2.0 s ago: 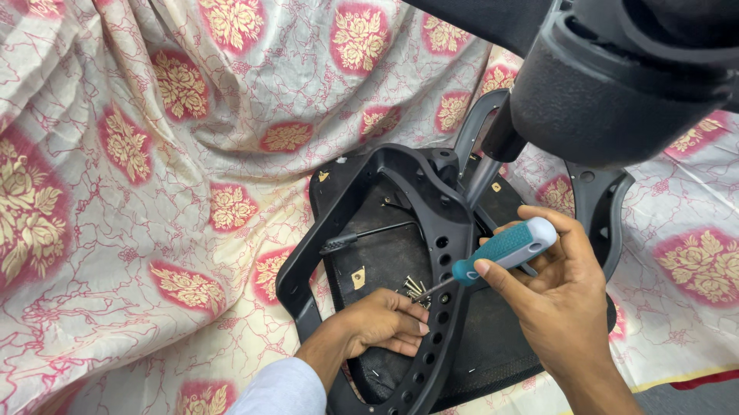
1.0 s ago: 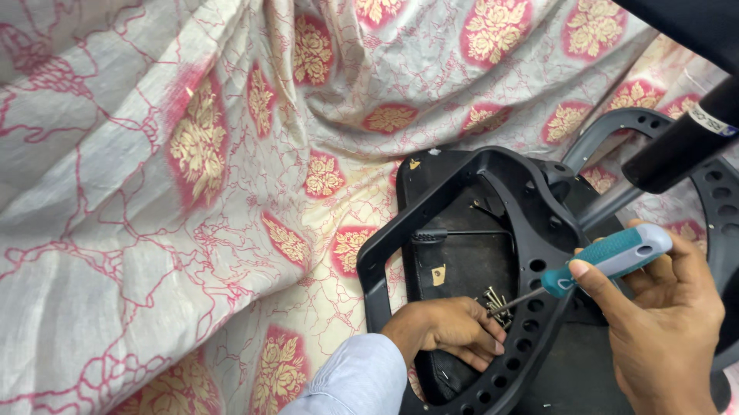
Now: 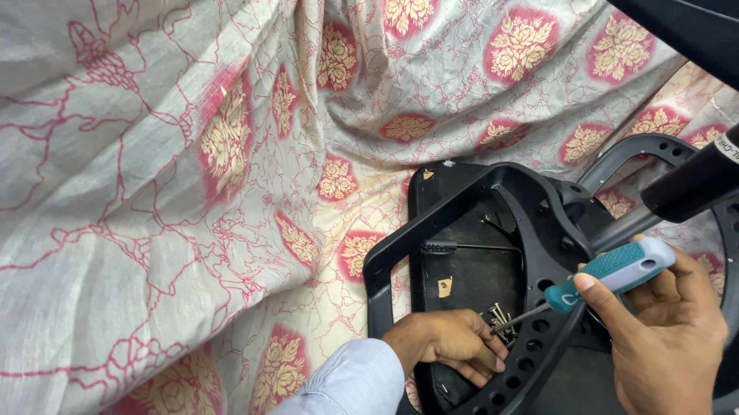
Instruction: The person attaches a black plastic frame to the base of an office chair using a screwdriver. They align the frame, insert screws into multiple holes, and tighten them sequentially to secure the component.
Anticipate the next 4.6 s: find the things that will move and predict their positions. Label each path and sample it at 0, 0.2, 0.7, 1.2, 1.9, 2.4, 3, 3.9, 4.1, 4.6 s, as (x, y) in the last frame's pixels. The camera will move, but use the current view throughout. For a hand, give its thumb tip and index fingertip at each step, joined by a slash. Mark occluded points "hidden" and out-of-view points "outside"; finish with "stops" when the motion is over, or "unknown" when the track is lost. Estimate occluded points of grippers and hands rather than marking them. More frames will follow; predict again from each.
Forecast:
teal and grey screwdriver: (591, 282) (595, 286) (579, 285) (617, 292) (590, 273) (568, 274) (555, 279) (507, 276) (518, 278) (525, 287)
black plastic armrest frame with holes: (538, 300) (531, 295) (510, 308) (514, 312) (516, 315) (517, 316) (520, 319) stops
left hand: (501, 368)/(504, 363) (493, 359)/(495, 358) (477, 343)/(482, 344) (486, 345)/(489, 339) (487, 339)/(491, 334) (488, 340)/(492, 336) (489, 343)/(493, 340) (496, 359)/(497, 341) stops
right hand: (587, 283)/(634, 247) (588, 292)/(634, 250) (566, 293)/(606, 253) (600, 302)/(652, 260) (578, 282)/(627, 213) (556, 283)/(594, 211) (525, 287)/(552, 215) (492, 254)/(475, 212) (493, 226)/(472, 195) (511, 240)/(476, 215)

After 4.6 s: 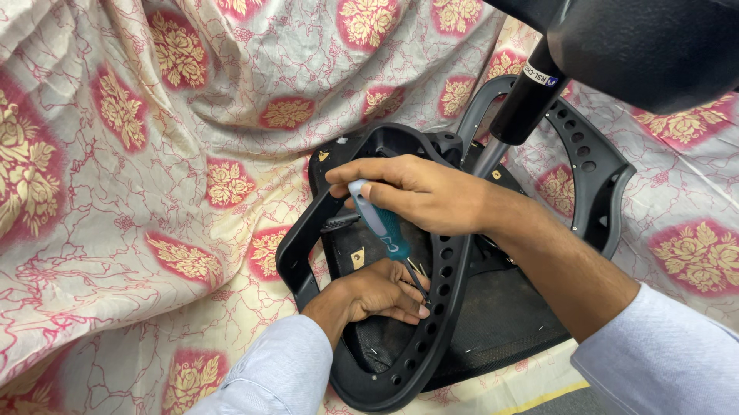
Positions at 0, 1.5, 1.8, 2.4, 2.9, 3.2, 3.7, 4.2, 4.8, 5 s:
teal and grey screwdriver: (383, 231) (392, 230) (417, 223) (395, 236) (356, 225) (366, 241) (385, 234) (386, 225) (386, 229) (391, 243)
black plastic armrest frame with holes: (442, 263) (442, 261) (443, 261) (440, 273) (437, 280) (439, 280) (440, 269) stops
left hand: (424, 311)/(424, 288) (435, 314)/(424, 289) stops
right hand: (349, 190)/(320, 178) (376, 205)/(341, 174) (388, 207)/(381, 183) (370, 214)/(337, 186) (340, 245)/(322, 205) (341, 244)/(308, 204) (353, 213)/(336, 194) (361, 186)/(332, 178) (366, 200)/(335, 181) (355, 226)/(347, 209)

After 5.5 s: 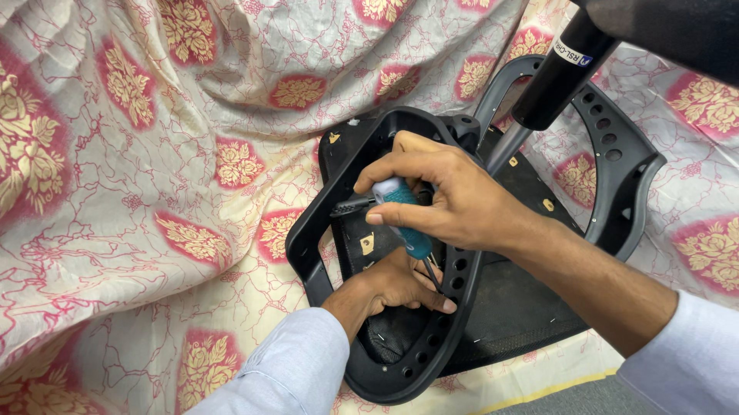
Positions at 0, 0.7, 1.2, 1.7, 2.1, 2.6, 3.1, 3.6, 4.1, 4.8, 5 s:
teal and grey screwdriver: (410, 235) (394, 238) (409, 224) (407, 244) (411, 242) (403, 223) (495, 208) (527, 240) (537, 252) (557, 257) (568, 244)
black plastic armrest frame with holes: (457, 263) (457, 268) (458, 263) (460, 269) (459, 271) (453, 289) (455, 254) stops
small metal screw: hidden hidden hidden hidden hidden hidden hidden hidden hidden (424, 276) (424, 249)
left hand: (448, 310)/(439, 278) (449, 313)/(441, 292) (451, 311)/(441, 293) (453, 310)/(444, 296) (452, 311)/(440, 294) (444, 307)/(434, 288) (407, 241)/(412, 239) (405, 235)/(407, 231) (428, 316)/(430, 298) (422, 289)/(421, 283) (425, 245)/(424, 245)
right hand: (374, 222)/(362, 190) (366, 237)/(348, 202) (401, 197)/(363, 165) (381, 235)/(348, 200) (387, 225)/(359, 192) (385, 235)/(362, 187) (511, 178)/(516, 139) (580, 214)/(589, 200) (596, 233)/(606, 223) (622, 240)/(630, 231) (638, 228)/(649, 220)

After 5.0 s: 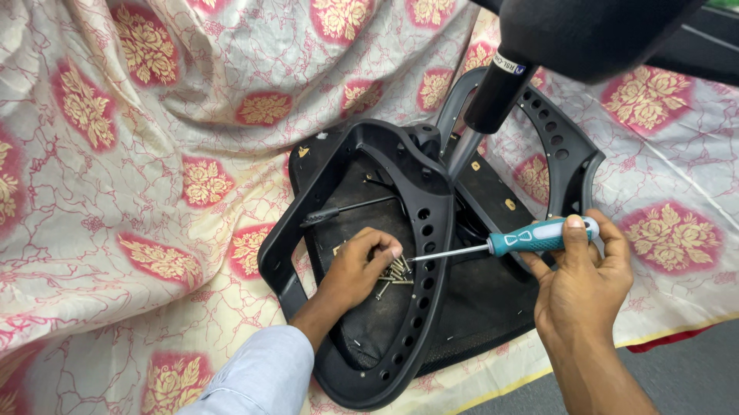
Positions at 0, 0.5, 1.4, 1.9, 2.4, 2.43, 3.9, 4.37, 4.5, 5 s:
teal and grey screwdriver: (522, 240) (528, 231) (533, 247) (513, 248) (505, 252) (502, 252) (473, 238) (467, 237) (466, 237) (453, 235)
black plastic armrest frame with holes: (426, 256) (425, 246) (429, 265) (426, 270) (410, 271) (410, 272) (397, 260) stops
left hand: (397, 251)/(396, 252) (407, 223)/(415, 224) (416, 243)/(419, 246) (419, 256)/(422, 256) (395, 272)/(399, 275) (394, 271)/(399, 274) (376, 259)/(381, 262) stops
right hand: (576, 220)/(587, 213) (584, 212)/(595, 203) (590, 232)/(601, 226) (568, 232)/(577, 226) (555, 233)/(565, 224) (552, 232)/(562, 224) (501, 215)/(498, 222) (496, 217)/(492, 211) (496, 216)/(491, 211) (479, 216)/(475, 197)

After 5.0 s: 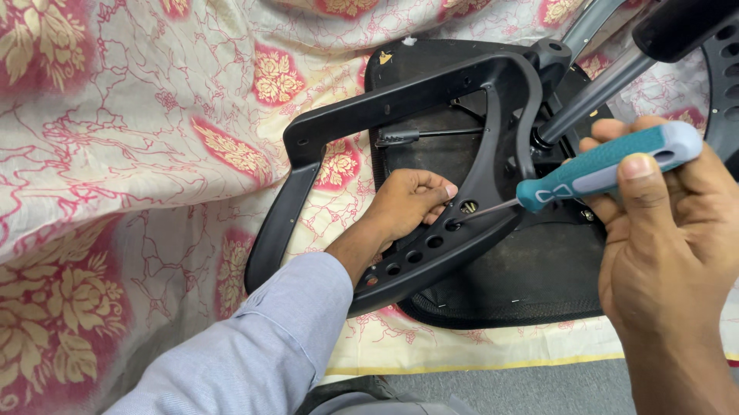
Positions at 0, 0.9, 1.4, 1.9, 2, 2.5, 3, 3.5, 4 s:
teal and grey screwdriver: (583, 176) (596, 172) (595, 174) (608, 174) (610, 171) (597, 165) (597, 144) (560, 107) (531, 110)
left hand: (452, 189)/(456, 195) (452, 198)/(455, 198) (455, 201)/(450, 190) (450, 201)/(447, 193) (451, 203)/(447, 194) stops
right hand: (642, 155)/(639, 127) (660, 154)/(687, 102) (655, 158)/(681, 107) (669, 159)/(703, 109) (666, 158)/(704, 106) (643, 148)/(685, 91) (639, 127)/(679, 66) (583, 76)/(611, 14) (538, 84)/(563, 12)

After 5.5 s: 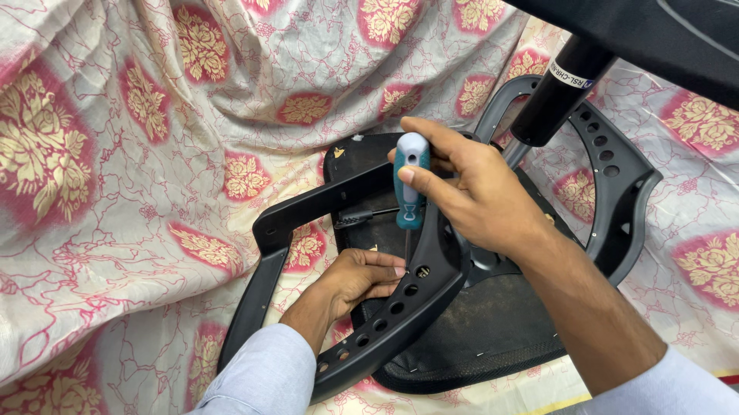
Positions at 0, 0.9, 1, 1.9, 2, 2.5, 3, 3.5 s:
teal and grey screwdriver: (410, 193) (355, 199) (361, 201) (374, 208) (375, 206) (391, 197) (386, 208) (391, 215)
left hand: (399, 271)/(404, 266) (406, 274)/(407, 268) (408, 280)/(409, 264) (408, 285)/(410, 266) stops
right hand: (403, 176)/(401, 123) (334, 183)/(312, 142) (334, 194)/(318, 153) (351, 191)/(344, 169) (346, 183)/(332, 152) (374, 153)/(345, 128) (369, 169)/(339, 143) (377, 204)/(356, 168)

